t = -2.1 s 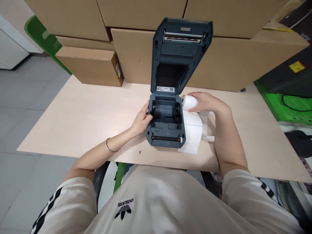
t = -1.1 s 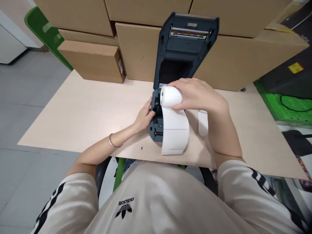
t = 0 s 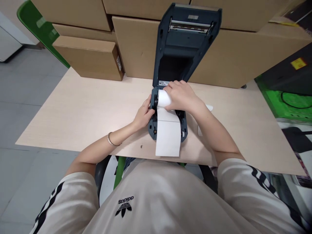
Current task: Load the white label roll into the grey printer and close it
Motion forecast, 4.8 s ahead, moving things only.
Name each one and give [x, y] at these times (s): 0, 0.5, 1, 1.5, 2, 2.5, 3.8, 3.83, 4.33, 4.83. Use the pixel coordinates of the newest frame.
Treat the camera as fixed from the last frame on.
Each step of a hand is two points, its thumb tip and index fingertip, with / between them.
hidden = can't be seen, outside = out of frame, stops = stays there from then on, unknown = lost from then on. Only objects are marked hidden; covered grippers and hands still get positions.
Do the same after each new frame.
grey label printer with hinged lid: [171, 84] [171, 84] [171, 84] [171, 84] [171, 84] [171, 84] [171, 84] [171, 84] [171, 84] [178, 88]
left hand: [153, 110]/[153, 93] [153, 110]/[154, 94] [153, 110]/[153, 93] [154, 110]/[153, 94] [152, 106]/[153, 93] [153, 103]/[154, 92] [157, 119]/[154, 92] [157, 119]/[154, 92] [149, 104]/[154, 93] [147, 101]/[155, 93]
right hand: [168, 105]/[165, 93] [165, 108]/[163, 97] [162, 144]/[159, 125] [161, 147]/[158, 126] [176, 125]/[176, 125] [182, 101]/[184, 112] [178, 123]/[194, 121] [178, 123]/[195, 121] [232, 39]/[212, 40] [249, 16]/[199, 37]

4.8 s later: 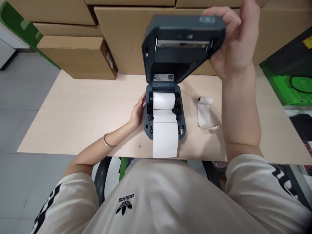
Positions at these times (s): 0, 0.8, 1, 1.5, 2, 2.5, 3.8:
grey label printer with hinged lid: [166, 84] [166, 108] stops
right hand: outside/[190, 21] [173, 123]/[160, 112] [175, 124]/[166, 114] [174, 137]/[170, 110] [176, 130]/[173, 106] [177, 137]/[173, 114] [174, 146]/[170, 122]

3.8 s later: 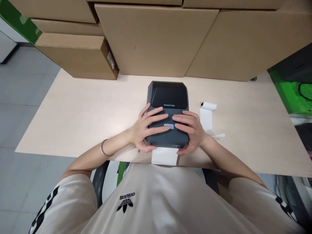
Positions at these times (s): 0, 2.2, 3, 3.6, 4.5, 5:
grey label printer with hinged lid: [168, 114] [167, 88] stops
large white label roll: [165, 106] [165, 106] [165, 106] [163, 105] [203, 95] [186, 97]
left hand: [155, 150]/[169, 130] [152, 114]/[149, 93] [153, 114]/[147, 93] [151, 114]/[152, 96] [153, 112]/[154, 96] [153, 112]/[154, 97]
right hand: [175, 155]/[171, 131] outside/[232, 15] [181, 41]/[171, 43] [162, 115]/[159, 102] [196, 108]/[198, 89] [181, 107]/[178, 91]

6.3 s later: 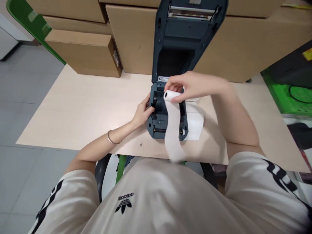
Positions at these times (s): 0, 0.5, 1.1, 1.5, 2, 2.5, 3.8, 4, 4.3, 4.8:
grey label printer with hinged lid: [169, 83] [169, 83] [169, 83] [169, 83] [169, 83] [169, 83] [174, 104] [169, 108] stops
small white paper roll: [172, 96] [163, 98] [165, 98] [164, 106] stops
left hand: [155, 108]/[156, 92] [154, 108]/[156, 93] [154, 109]/[156, 92] [156, 109]/[157, 93] [160, 108]/[155, 92] [159, 108]/[155, 92] [130, 115]/[132, 77] unknown
right hand: [171, 98]/[164, 92] [165, 98]/[161, 98] [172, 131]/[163, 119] [167, 136]/[159, 131] [166, 148]/[156, 145] [169, 154]/[164, 154] [209, 109]/[179, 98] [176, 131]/[170, 109] [177, 134]/[174, 108] [176, 136]/[178, 113]

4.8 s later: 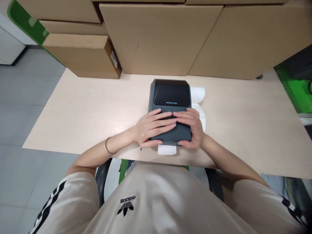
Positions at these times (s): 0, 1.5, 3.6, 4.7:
grey label printer with hinged lid: [170, 112] [171, 113] [169, 86] [169, 86]
small white paper roll: [167, 107] [167, 107] [167, 107] [214, 94]
left hand: [159, 143]/[177, 127] [161, 144]/[174, 130] [160, 112]/[155, 92] [156, 111]/[160, 91]
right hand: [177, 143]/[178, 119] [175, 148]/[177, 135] [195, 39]/[190, 37] [210, 98]/[217, 91]

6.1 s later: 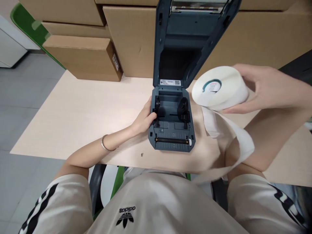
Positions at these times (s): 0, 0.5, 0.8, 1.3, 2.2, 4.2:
grey label printer with hinged lid: [172, 89] [172, 89] [172, 89] [172, 89] [172, 89] [174, 115]
large white label roll: [219, 89] [176, 99] [171, 99] [169, 103] [171, 107] hidden
left hand: [160, 113]/[162, 92] [155, 115]/[160, 93] [155, 115]/[160, 94] [155, 114]/[159, 94] [156, 114]/[161, 95] [148, 102]/[151, 90]
right hand: [214, 109]/[210, 83] [177, 111]/[171, 90] [174, 108]/[169, 93] [172, 107]/[167, 96] [166, 156]/[162, 135] [168, 103]/[175, 110]

